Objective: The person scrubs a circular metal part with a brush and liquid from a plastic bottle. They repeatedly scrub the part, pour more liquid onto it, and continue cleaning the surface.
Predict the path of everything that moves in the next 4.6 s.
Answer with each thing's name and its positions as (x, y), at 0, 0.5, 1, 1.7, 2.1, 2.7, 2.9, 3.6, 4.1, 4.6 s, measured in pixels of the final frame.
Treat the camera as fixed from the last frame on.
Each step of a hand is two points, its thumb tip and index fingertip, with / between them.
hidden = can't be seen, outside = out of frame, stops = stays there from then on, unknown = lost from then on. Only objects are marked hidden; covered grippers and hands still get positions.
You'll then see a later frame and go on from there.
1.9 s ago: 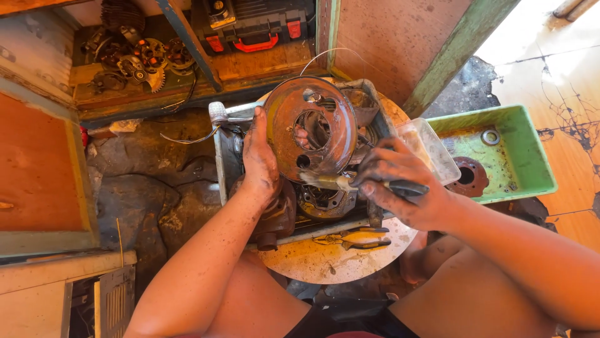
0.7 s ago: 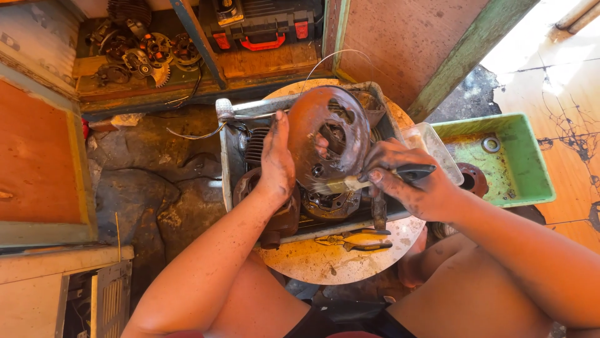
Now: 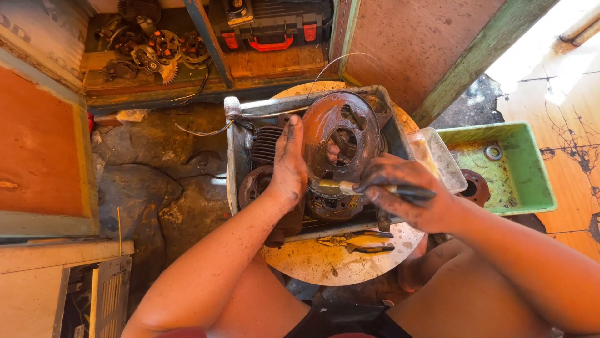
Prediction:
round rusty metal plate with holes: (339, 143) (337, 143) (336, 139) (334, 140) (327, 132) (318, 130) (324, 132) (327, 135) (344, 146) (334, 139)
black-handled paintbrush: (373, 190) (375, 179) (369, 196) (372, 194) (391, 170) (388, 174) (372, 187) (391, 189) (393, 151) (403, 155)
left hand: (289, 127)/(300, 124) (286, 126)/(299, 128) (287, 130)/(297, 124) (289, 125)/(297, 121) (279, 124)/(287, 119) (273, 118)/(276, 113) (275, 120)/(281, 115) (274, 125)/(292, 123) (295, 126)/(310, 127) (282, 118)/(296, 122)
right hand: (371, 188)/(363, 192) (378, 182)/(370, 183) (371, 199)/(365, 202) (371, 203)/(364, 205) (391, 175)/(388, 182) (386, 177)/(382, 181) (377, 184)/(368, 194) (388, 182)/(382, 190) (393, 160)/(387, 165) (394, 164)/(397, 160)

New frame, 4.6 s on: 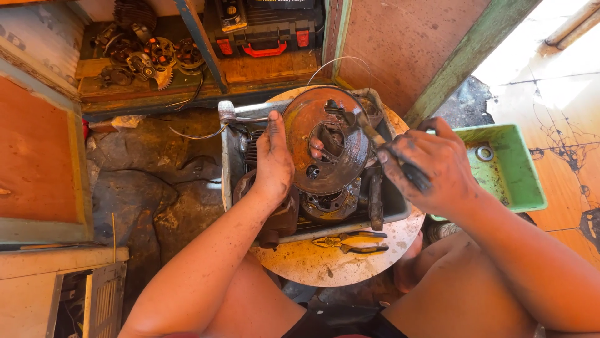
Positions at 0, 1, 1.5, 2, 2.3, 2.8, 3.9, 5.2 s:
round rusty metal plate with holes: (325, 140) (338, 153) (332, 146) (327, 142) (310, 128) (312, 127) (320, 140) (311, 126)
black-handled paintbrush: (391, 153) (369, 149) (343, 200) (384, 135) (367, 184) (387, 141) (414, 147) (385, 144)
left hand: (274, 119)/(288, 124) (279, 121)/(311, 132) (275, 124)/(293, 124) (280, 113)/(307, 123) (262, 113)/(274, 109) (258, 114)/(276, 115) (285, 108)/(298, 105) (258, 117)/(271, 115)
right hand: (382, 161)/(385, 158) (376, 162)/(363, 156) (339, 210)/(332, 209) (385, 147)/(380, 147) (361, 191)/(360, 194) (389, 150)/(385, 157) (411, 146)/(409, 150) (387, 145)/(380, 153)

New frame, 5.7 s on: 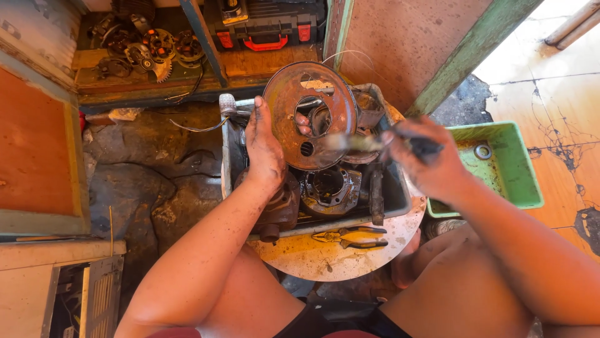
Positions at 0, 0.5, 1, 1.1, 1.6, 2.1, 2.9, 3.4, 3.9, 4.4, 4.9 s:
round rusty metal plate with holes: (309, 115) (313, 116) (316, 121) (318, 123) (330, 132) (318, 127) (321, 126) (318, 123) (320, 125) (315, 122) (350, 135)
black-handled paintbrush: (382, 144) (365, 169) (367, 170) (366, 162) (358, 140) (390, 117) (373, 162) (370, 154) (378, 127) (368, 122) (415, 127)
left hand: (258, 104)/(270, 98) (261, 107)/(277, 105) (272, 104)/(282, 99) (275, 104)/(285, 98) (277, 104)/(303, 106) (269, 98)/(297, 103) (280, 100)/(304, 112) (271, 98)/(298, 110) (274, 100)/(305, 107) (272, 101)/(294, 99) (355, 188)/(352, 157)
right hand: (387, 143)/(383, 154) (367, 169)/(359, 177) (362, 165)/(362, 177) (365, 156)/(359, 168) (362, 151)/(352, 148) (384, 122)/(384, 127) (358, 165)/(357, 164) (358, 154)/(360, 148) (372, 132)/(372, 129) (371, 135)/(364, 130) (394, 103)/(389, 117)

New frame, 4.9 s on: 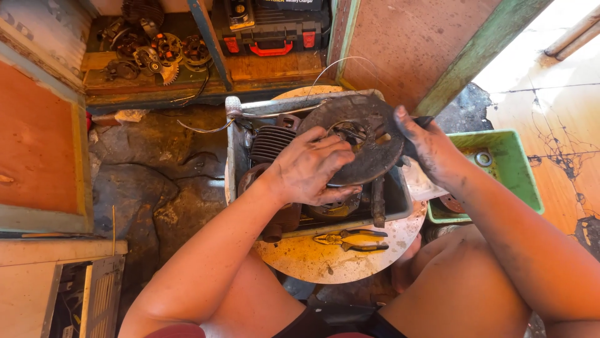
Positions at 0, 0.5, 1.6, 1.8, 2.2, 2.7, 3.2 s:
round rusty metal plate with holes: (351, 138) (368, 103) (339, 132) (341, 135) (328, 143) (332, 143) (324, 133)
black-handled paintbrush: (414, 131) (434, 117) (473, 112) (424, 145) (420, 145) (386, 128) (374, 116)
left hand: (355, 189)/(353, 159) (308, 113)/(296, 89) (308, 111)/(305, 117) (313, 110)/(312, 118) (302, 108)/(308, 122) (293, 106)/(309, 123) (281, 97)/(307, 105)
right hand: (394, 107)/(389, 121) (410, 107)/(405, 107) (476, 100)/(467, 108) (431, 144)/(425, 146) (418, 139)/(418, 143) (393, 130)/(382, 125) (374, 129)/(367, 126)

